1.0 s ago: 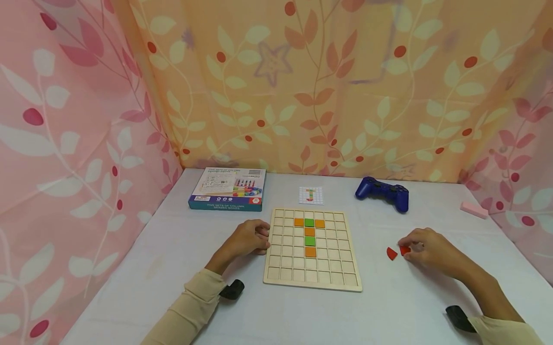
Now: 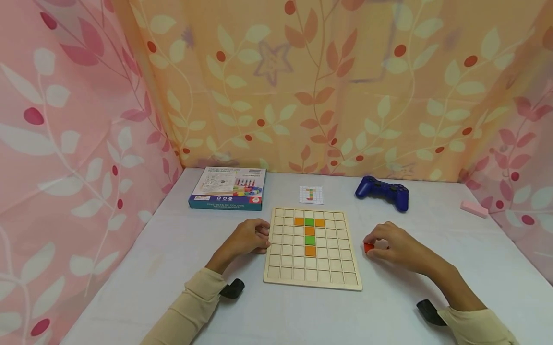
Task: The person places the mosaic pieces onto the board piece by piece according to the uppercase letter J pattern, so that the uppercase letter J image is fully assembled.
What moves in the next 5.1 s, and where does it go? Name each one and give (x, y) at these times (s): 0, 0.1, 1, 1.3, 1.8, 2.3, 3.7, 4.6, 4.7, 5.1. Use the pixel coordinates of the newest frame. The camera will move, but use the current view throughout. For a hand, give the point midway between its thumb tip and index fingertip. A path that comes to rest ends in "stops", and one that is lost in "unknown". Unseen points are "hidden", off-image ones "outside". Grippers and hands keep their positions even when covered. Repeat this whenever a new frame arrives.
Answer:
red quarter-circle mosaic piece: (368, 247) (362, 246) (317, 254) (312, 259) stops
red quarter-circle mosaic piece: (391, 252) (391, 252) (391, 252) (391, 252) (391, 252) (391, 252) (393, 252) (392, 251) (390, 250) (368, 248)
right hand: (367, 250) (360, 250) (314, 259) (308, 263) (308, 265) (311, 263) (384, 256) (386, 255) (384, 254) (366, 251)

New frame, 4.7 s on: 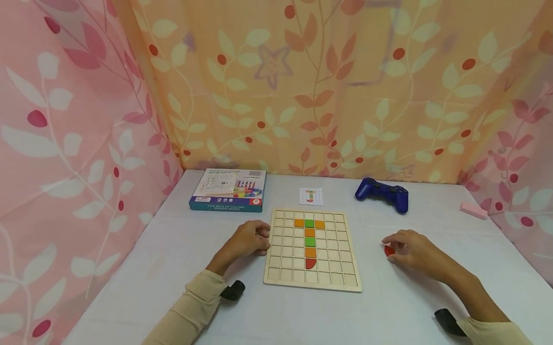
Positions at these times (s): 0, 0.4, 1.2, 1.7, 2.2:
red quarter-circle mosaic piece: (390, 251) (367, 250) (316, 252) (299, 258) (297, 261)
right hand: (384, 255) (366, 253) (315, 256) (297, 264) (294, 266)

